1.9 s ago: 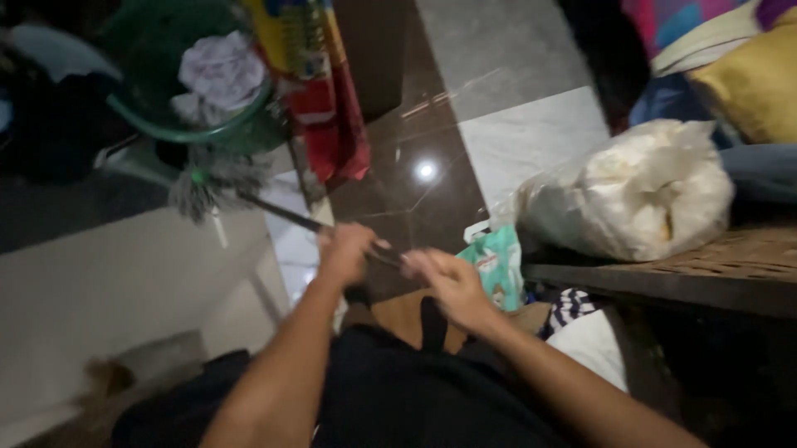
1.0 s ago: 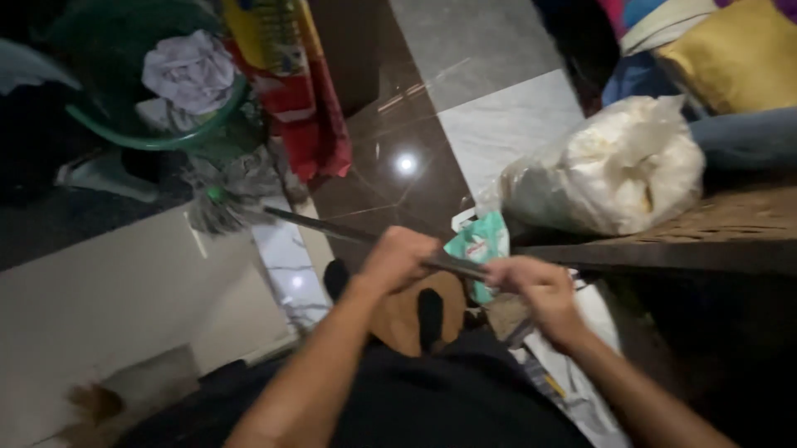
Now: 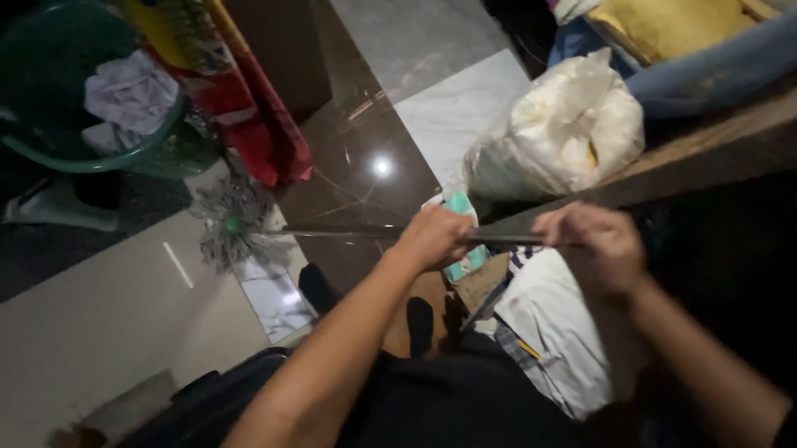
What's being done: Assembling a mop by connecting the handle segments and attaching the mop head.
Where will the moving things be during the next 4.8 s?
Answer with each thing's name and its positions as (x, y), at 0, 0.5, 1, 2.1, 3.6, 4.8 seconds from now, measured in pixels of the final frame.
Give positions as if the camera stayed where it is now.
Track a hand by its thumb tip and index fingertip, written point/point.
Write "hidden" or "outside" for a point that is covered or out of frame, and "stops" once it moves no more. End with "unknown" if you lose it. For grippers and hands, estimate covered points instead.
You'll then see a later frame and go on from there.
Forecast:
string mop with metal handle and gray head: (355, 231) (173, 199) (365, 252) (385, 264) (183, 217) (170, 218)
left hand: (462, 245)/(460, 238) (272, 218)/(269, 212) (477, 269)/(473, 258) (493, 284)/(497, 263) (279, 239)/(279, 230) (222, 242)/(211, 219)
right hand: (572, 214)/(555, 238) (298, 192)/(301, 216) (579, 252)/(571, 273) (610, 273)/(600, 288) (308, 245)/(301, 252) (232, 246)/(234, 251)

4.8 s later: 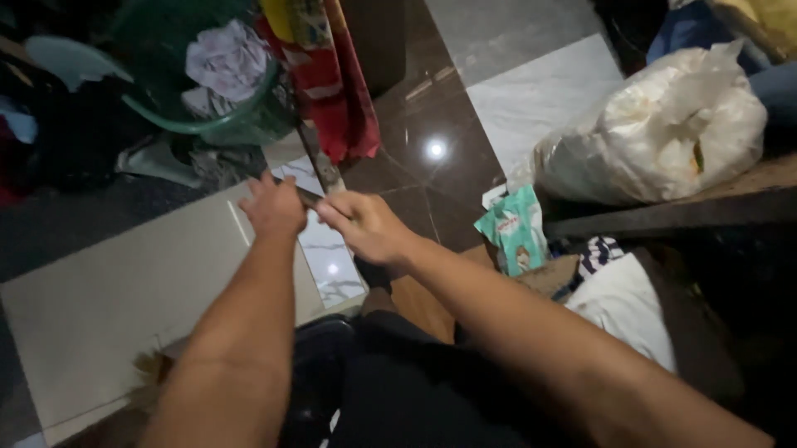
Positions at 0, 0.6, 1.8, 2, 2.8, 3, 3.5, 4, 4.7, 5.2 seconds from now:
string mop with metal handle and gray head: (271, 180) (433, 244) (419, 233) (313, 206) (189, 140) (233, 88) outside outside outside (576, 106)
left hand: (306, 208)/(298, 186) (530, 270)/(530, 266) (517, 263)/(514, 255) (392, 226)/(394, 221) (285, 136)/(289, 124) (314, 92)/(318, 81) outside outside outside (528, 101)/(515, 121)
right hand: (332, 212)/(330, 218) (679, 300)/(649, 317) (663, 259)/(640, 277) (470, 209)/(456, 220) (302, 49)/(311, 79) outside/(345, 8) outside outside outside outside

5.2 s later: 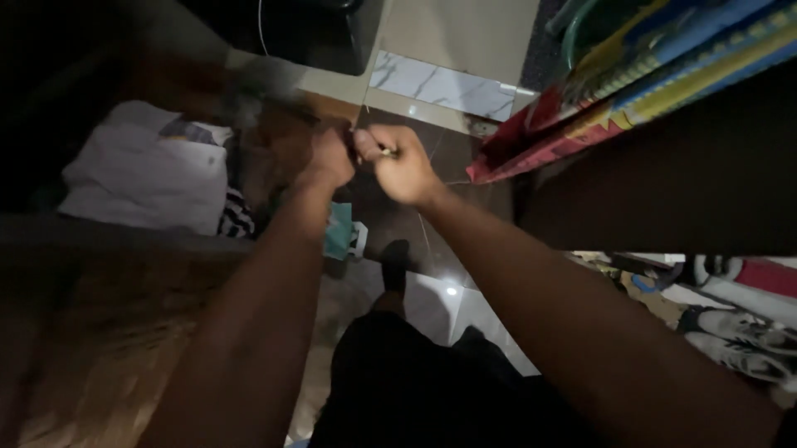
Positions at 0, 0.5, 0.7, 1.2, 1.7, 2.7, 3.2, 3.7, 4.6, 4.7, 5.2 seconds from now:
string mop with metal handle and gray head: (305, 124) (516, 287) (500, 267) (241, 107) (426, 228) (227, 97) (479, 180) (309, 107) (515, 167) (507, 162) (235, 52)
left hand: (358, 158)/(352, 140) (638, 367)/(626, 340) (607, 338)/(600, 315) (310, 158)/(308, 139) (520, 286)/(517, 260) (304, 127)/(299, 118) (605, 242)/(587, 227) (390, 140)/(386, 137) (657, 219)/(636, 205) (647, 217)/(624, 206) (314, 94)/(311, 99)
right hand: (362, 142)/(369, 168) (764, 396)/(731, 403) (723, 362)/(691, 376) (303, 110)/(322, 137) (584, 296)/(579, 317) (287, 103)/(303, 123) (666, 229)/(657, 256) (399, 133)/(393, 141) (744, 191)/(709, 215) (728, 188)/(694, 220) (295, 57)/(303, 78)

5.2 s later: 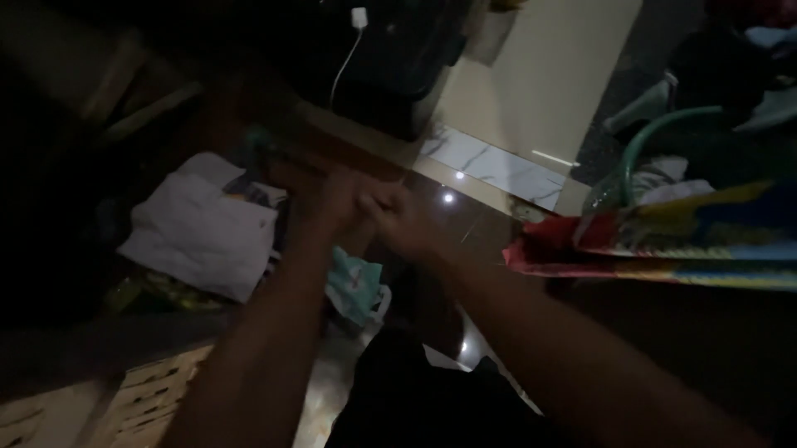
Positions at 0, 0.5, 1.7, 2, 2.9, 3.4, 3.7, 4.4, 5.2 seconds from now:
string mop with metal handle and gray head: (311, 171) (441, 272) (395, 242) (551, 358) (376, 219) (689, 419) (634, 275) (639, 168) outside
left hand: (373, 205)/(370, 206) (540, 339)/(536, 322) (440, 283)/(441, 269) outside/(646, 423) (430, 242)/(435, 230) outside (622, 335)/(650, 333) (623, 244)/(650, 243) (592, 68)/(597, 66)
right hand: (367, 200)/(369, 212) (598, 360)/(575, 354) (465, 297)/(472, 307) outside (464, 260)/(466, 276) outside (709, 417)/(679, 424) (730, 302)/(699, 313) (670, 22)/(656, 32)

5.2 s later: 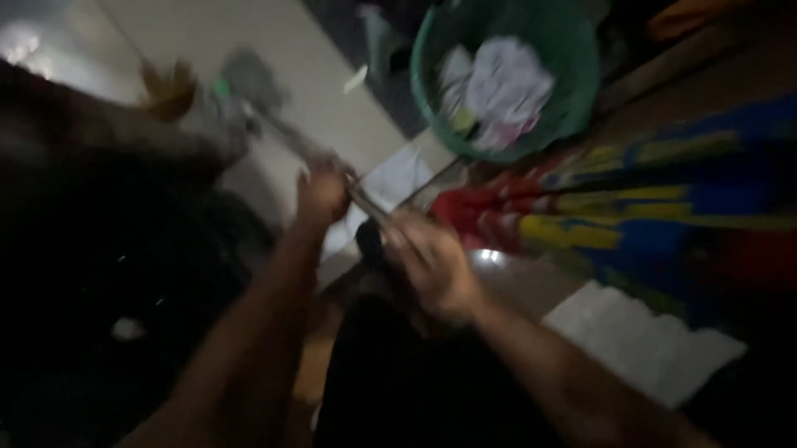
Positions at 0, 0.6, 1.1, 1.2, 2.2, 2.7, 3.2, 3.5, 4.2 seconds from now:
string mop with metal handle and gray head: (299, 147) (430, 197) (344, 161) (259, 105) (441, 232) (134, 33) (390, 218) (418, 227) (208, 82)
left hand: (351, 194)/(348, 181) (491, 260)/(497, 243) (406, 224)/(407, 217) (328, 163)/(329, 148) (527, 318)/(528, 306) (237, 91)/(238, 69) (478, 297)/(497, 285) (520, 307)/(521, 297) (295, 127)/(292, 109)
right hand: (399, 242)/(398, 253) (619, 329)/(599, 330) (488, 282)/(478, 280) (348, 185)/(343, 189) (636, 374)/(615, 373) (181, 63)/(205, 99) (576, 345)/(551, 352) (632, 375)/(622, 397) (289, 121)/(299, 144)

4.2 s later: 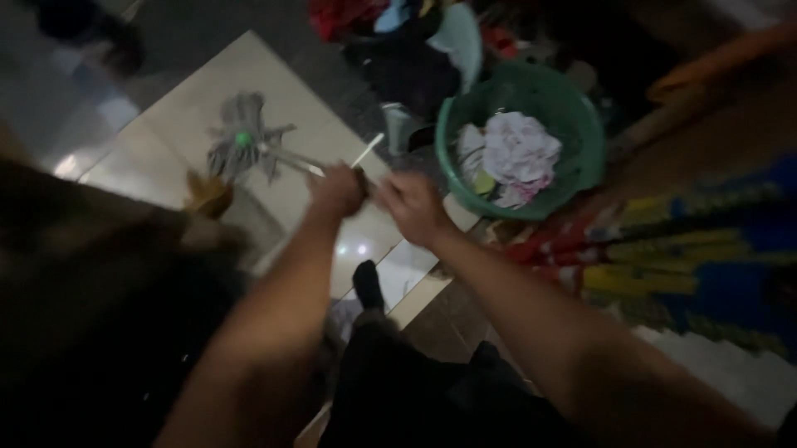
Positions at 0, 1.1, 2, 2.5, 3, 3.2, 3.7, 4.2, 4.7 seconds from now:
string mop with metal handle and gray head: (305, 165) (259, 121) (407, 207) (305, 157) (510, 284) (446, 233) (350, 166) (439, 220) (311, 135)
left hand: (367, 194)/(362, 179) (325, 146)/(319, 134) (501, 272)/(495, 259) (364, 186)/(366, 180) (428, 395)/(431, 392) (380, 441)/(383, 438) outside (402, 442)/(401, 442) (321, 265)/(322, 278)
right hand: (383, 187)/(389, 206) (309, 118)/(319, 143) (545, 284)/(532, 288) (373, 183)/(379, 205) (723, 381)/(698, 400) (588, 303)/(570, 305) (450, 177)/(446, 199) (605, 263)/(598, 284) (393, 142)/(391, 165)

